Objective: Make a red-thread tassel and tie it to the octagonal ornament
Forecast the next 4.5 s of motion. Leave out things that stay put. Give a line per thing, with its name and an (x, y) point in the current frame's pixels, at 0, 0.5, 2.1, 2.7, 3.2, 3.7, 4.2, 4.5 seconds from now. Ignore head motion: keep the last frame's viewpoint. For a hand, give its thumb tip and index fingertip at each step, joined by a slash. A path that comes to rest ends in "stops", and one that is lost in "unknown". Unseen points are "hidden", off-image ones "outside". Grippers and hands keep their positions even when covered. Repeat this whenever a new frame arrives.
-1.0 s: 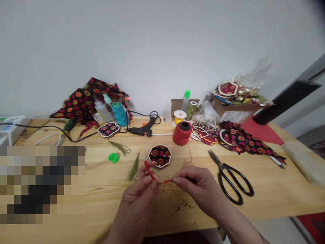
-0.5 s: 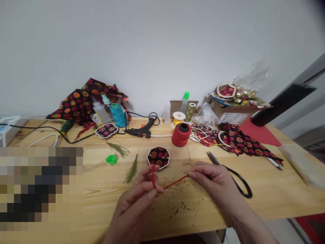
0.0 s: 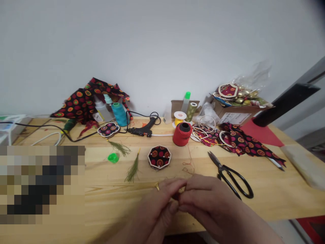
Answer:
red thread bundle (tassel): (179, 195) (176, 193) (154, 197) (155, 195) (161, 203) stops
black scissors: (227, 174) (227, 174) (227, 175) (211, 188) (188, 207) stops
left hand: (173, 199)/(186, 180) (177, 194)/(186, 195) (166, 178)/(169, 181) (165, 179)/(169, 184) (174, 188)/(177, 198) (173, 188)/(179, 194) (173, 185)/(179, 187) (173, 187)/(178, 189)
right hand: (182, 203)/(180, 218) (179, 189)/(178, 198) (235, 184)/(231, 172) unknown

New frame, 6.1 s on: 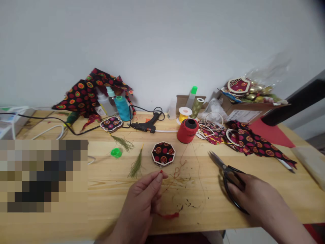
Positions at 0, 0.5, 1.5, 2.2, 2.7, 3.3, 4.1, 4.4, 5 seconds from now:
red thread bundle (tassel): (156, 197) (157, 198) (171, 195) (171, 195) (168, 192) (172, 190) (173, 196) (172, 194) (173, 187)
left hand: (164, 173)/(166, 177) (165, 173)/(168, 177) (176, 185)/(181, 190) (175, 184)/(178, 195) (175, 180)/(180, 187) (178, 183)/(178, 203) (180, 185)/(183, 198) (174, 181)/(176, 204) (178, 184)/(180, 193)
right hand: (227, 179)/(229, 181) (228, 173)/(226, 173) (176, 188)/(174, 196) (180, 181)/(178, 182) (176, 189)/(176, 196) (177, 182)/(177, 186) (177, 181)/(178, 188) (180, 177)/(181, 188) (184, 170)/(181, 179)

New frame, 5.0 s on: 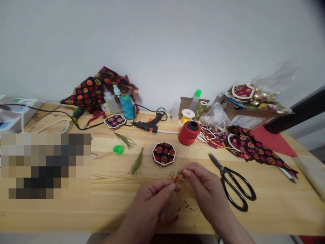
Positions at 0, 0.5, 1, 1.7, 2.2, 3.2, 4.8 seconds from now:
red thread bundle (tassel): (173, 187) (174, 187) (172, 193) (174, 190) (173, 188) (177, 188) (154, 163)
left hand: (177, 184)/(179, 194) (177, 183)/(180, 192) (171, 181)/(179, 195) (176, 181)/(177, 196) (174, 178)/(179, 190) (182, 186)/(184, 194) (157, 162)/(156, 164)
right hand: (184, 171)/(180, 179) (180, 178)/(176, 177) (176, 177)/(176, 186) (179, 175)/(178, 186) (180, 174)/(179, 185) (180, 176)/(180, 186) (176, 161)/(173, 169)

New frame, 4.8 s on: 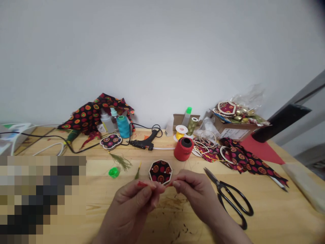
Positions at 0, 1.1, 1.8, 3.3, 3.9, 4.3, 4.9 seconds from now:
red thread bundle (tassel): (151, 186) hidden (155, 195) (173, 221) (175, 211) (176, 204) (173, 203)
right hand: (172, 182)/(170, 191) (214, 167)/(205, 164) (156, 203)/(151, 196) (180, 213)/(178, 226) (180, 208)/(176, 216) (182, 197)/(176, 201) (216, 209)/(209, 207)

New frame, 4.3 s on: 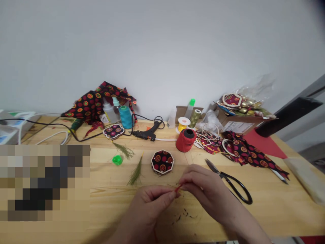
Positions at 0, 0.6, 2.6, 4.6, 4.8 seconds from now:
red thread bundle (tassel): (177, 189) (175, 188) (170, 197) (146, 200) (146, 201)
black scissors: (227, 179) (227, 179) hidden (207, 226) (230, 191)
left hand: (179, 191)/(183, 191) (177, 186)/(181, 189) (174, 195)/(177, 199) (158, 181)/(159, 182) (159, 181)/(161, 182)
right hand: (183, 183)/(178, 186) (216, 196)/(209, 194) unknown

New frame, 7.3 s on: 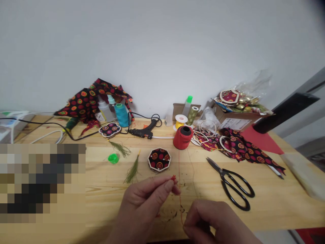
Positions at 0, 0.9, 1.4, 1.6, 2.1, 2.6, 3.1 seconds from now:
red thread bundle (tassel): (173, 182) (162, 187) (165, 186) (161, 184) (171, 185) (167, 188) (167, 188)
loose red thread strand from the spool: hidden (178, 183) (175, 183) (176, 188) (174, 171) (179, 174) (175, 178)
left hand: (174, 182)/(177, 186) (172, 169)/(175, 173) (173, 173)/(177, 182) (170, 169)/(175, 175) (176, 178)/(180, 190) (176, 178)/(178, 189) (174, 177)/(176, 187)

